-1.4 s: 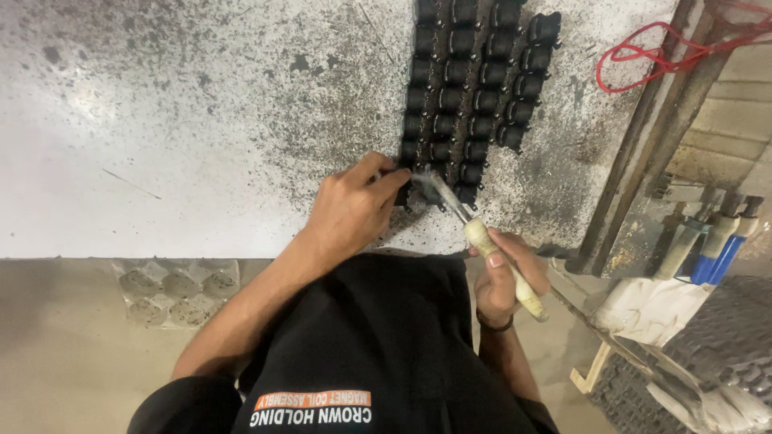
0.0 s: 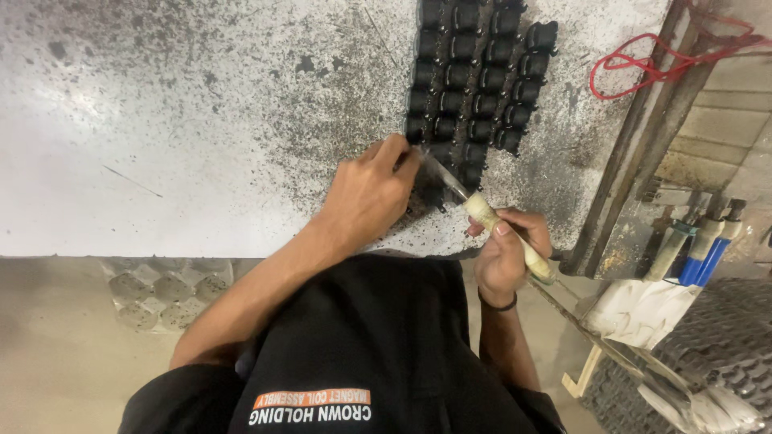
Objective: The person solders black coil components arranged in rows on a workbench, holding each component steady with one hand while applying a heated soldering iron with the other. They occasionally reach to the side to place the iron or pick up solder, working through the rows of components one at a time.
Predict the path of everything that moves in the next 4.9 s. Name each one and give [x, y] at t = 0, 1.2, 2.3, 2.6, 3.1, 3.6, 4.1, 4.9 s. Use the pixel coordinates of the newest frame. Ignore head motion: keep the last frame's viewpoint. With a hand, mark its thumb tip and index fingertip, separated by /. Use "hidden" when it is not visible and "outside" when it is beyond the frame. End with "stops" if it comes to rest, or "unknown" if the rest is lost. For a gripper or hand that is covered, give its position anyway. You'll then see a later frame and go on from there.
soldering iron with cream handle: [487, 217] [531, 212] [486, 194] [500, 193] [486, 198] [496, 174] [490, 169] [499, 168]
left hand: [404, 174]/[414, 152] [391, 164]/[409, 150] [408, 134]/[419, 127] [412, 144]/[416, 135] [411, 133]/[412, 125] [400, 92]/[429, 71] [410, 112]/[413, 107] [407, 112]/[417, 101]
right hand: [504, 228]/[505, 217] [543, 226]/[548, 214] [504, 204]/[506, 196] [510, 207]/[515, 201] [501, 207]/[506, 200] [512, 185]/[519, 176] [504, 180]/[508, 173] [514, 180]/[518, 176]

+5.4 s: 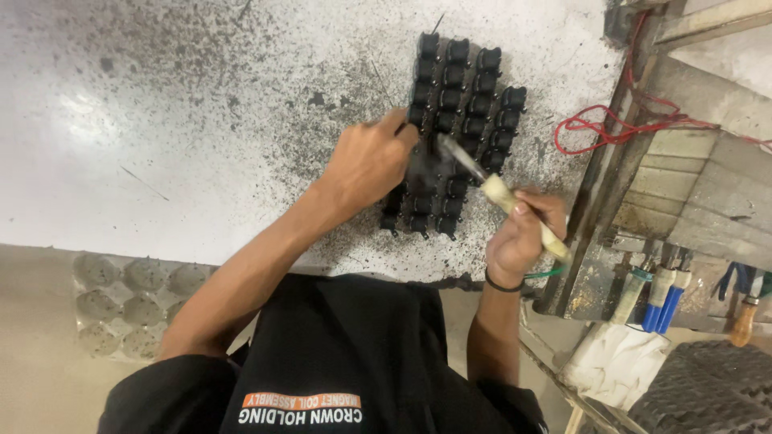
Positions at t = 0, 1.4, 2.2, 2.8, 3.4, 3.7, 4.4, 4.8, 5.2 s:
soldering iron with cream handle: [504, 197] [484, 183] [512, 173] [484, 156] [486, 156] [491, 156] [522, 147] [495, 131] [490, 130]
left hand: [407, 142]/[405, 138] [410, 123]/[412, 122] [414, 103]/[428, 98] [407, 103]/[417, 98] [414, 95]/[418, 95] [412, 99]/[416, 98] [414, 91]/[422, 86] [435, 26]/[460, 8] [419, 66]/[426, 64]
right hand: [518, 209]/[522, 203] [497, 190]/[500, 184] [522, 180]/[522, 174] [500, 163]/[501, 160] [498, 162]/[499, 157] [501, 163]/[503, 158] [537, 160]/[540, 155] [510, 140]/[512, 135] [503, 137]/[506, 131]

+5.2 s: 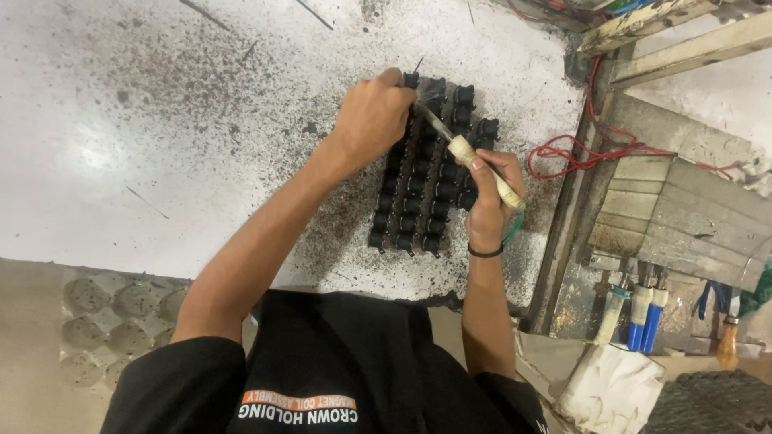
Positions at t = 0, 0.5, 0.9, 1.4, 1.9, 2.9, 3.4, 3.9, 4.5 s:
soldering iron with cream handle: [467, 156] [473, 155] [470, 154] [480, 140] [471, 135] [471, 135] [507, 138] [494, 141] [500, 141]
left hand: [403, 101]/[409, 99] [399, 104]/[402, 107] [400, 101]/[407, 100] [442, 18]/[460, 10] [397, 77]/[412, 76] [404, 79]/[411, 82] [445, 50]/[459, 47] [419, 88]/[437, 85] [430, 86]/[430, 90]
right hand: [479, 162]/[481, 156] [485, 159]/[485, 157] [483, 160]/[484, 156] [497, 147]/[497, 146] [478, 144]/[480, 138] [481, 141]/[484, 137] [520, 147]/[520, 143] [502, 147]/[504, 143] [506, 146]/[507, 144]

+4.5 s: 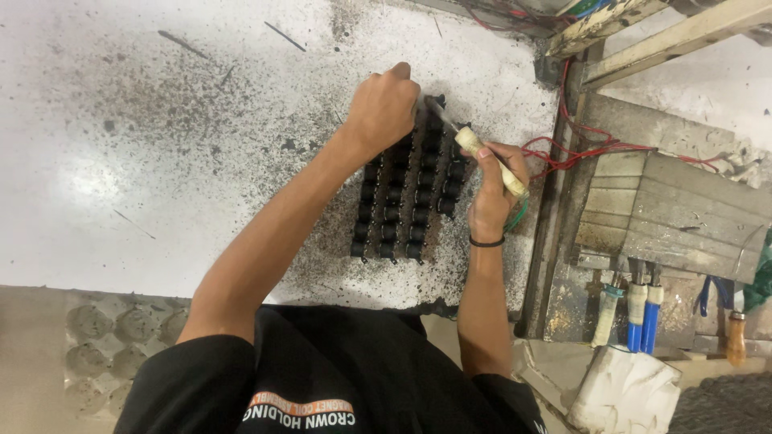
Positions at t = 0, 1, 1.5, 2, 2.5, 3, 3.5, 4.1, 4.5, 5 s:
soldering iron with cream handle: [474, 146] [474, 164] [469, 164] [473, 166] [468, 167] [467, 184] [467, 186] [464, 187] [472, 187] [465, 188]
left hand: [404, 98]/[404, 102] [399, 110]/[405, 104] [407, 115]/[405, 120] [400, 121]/[411, 119] [401, 119]/[408, 115] [399, 137]/[405, 133] [401, 137]/[405, 138] [401, 142]/[399, 143] [402, 144]/[400, 144] [395, 143]/[403, 133]
right hand: [481, 151]/[482, 148] [487, 169]/[490, 165] [477, 169]/[479, 163] [482, 171]/[483, 167] [476, 172]/[479, 168] [477, 193]/[479, 189] stops

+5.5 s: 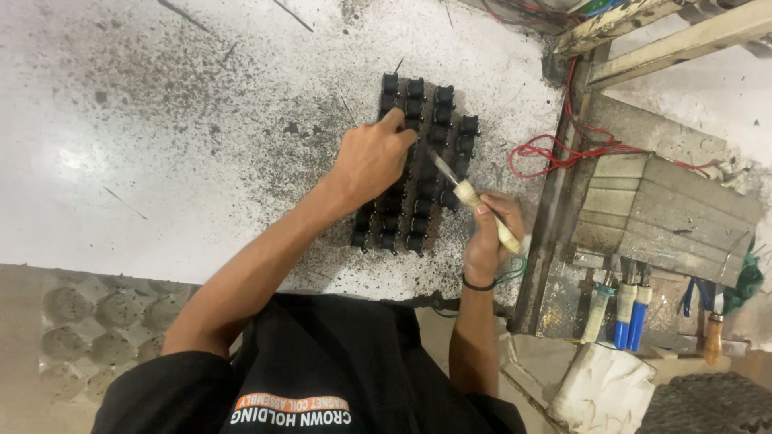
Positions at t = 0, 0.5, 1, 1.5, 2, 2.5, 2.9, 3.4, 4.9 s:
soldering iron with cream handle: [472, 199] [466, 198] [466, 200] [463, 201] [471, 218] [459, 220] [464, 221] [457, 221] [455, 242]
left hand: [399, 143]/[404, 142] [403, 156]/[413, 151] [399, 147]/[407, 148] [400, 150]/[401, 149] [397, 155]/[399, 145] [397, 172]/[406, 168] [399, 175]/[407, 171] [395, 169]/[400, 167] [387, 192]/[394, 189]
right hand: [483, 209]/[487, 205] [479, 203]/[481, 201] [478, 208]/[482, 203] [474, 211]/[479, 207] [485, 225]/[489, 219] [470, 228]/[473, 224] [473, 228]/[476, 224] [466, 231]/[471, 226] [466, 249]/[470, 243]

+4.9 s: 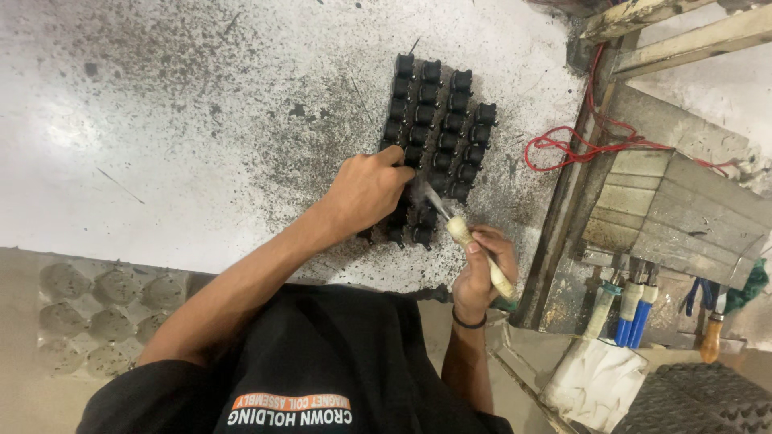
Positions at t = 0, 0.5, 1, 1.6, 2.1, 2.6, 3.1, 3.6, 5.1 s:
soldering iron with cream handle: [464, 236] [462, 239] [466, 256] [458, 258] [466, 259] [464, 260] [466, 262] [459, 274] [457, 278]
left hand: [396, 182]/[403, 179] [404, 178]/[407, 173] [393, 206]/[403, 195] [397, 211]/[398, 205] [392, 208]/[402, 199] [393, 209]/[402, 199] [397, 203]/[403, 193] [389, 223]/[401, 212] [391, 224]/[400, 214]
right hand: [475, 244]/[480, 238] [468, 247]/[473, 242] [473, 268]/[478, 261] [463, 264]/[468, 260] [467, 267]/[474, 262] [466, 268]/[472, 263] [472, 271]/[476, 262] [467, 285]/[471, 276] [468, 288]/[473, 279]

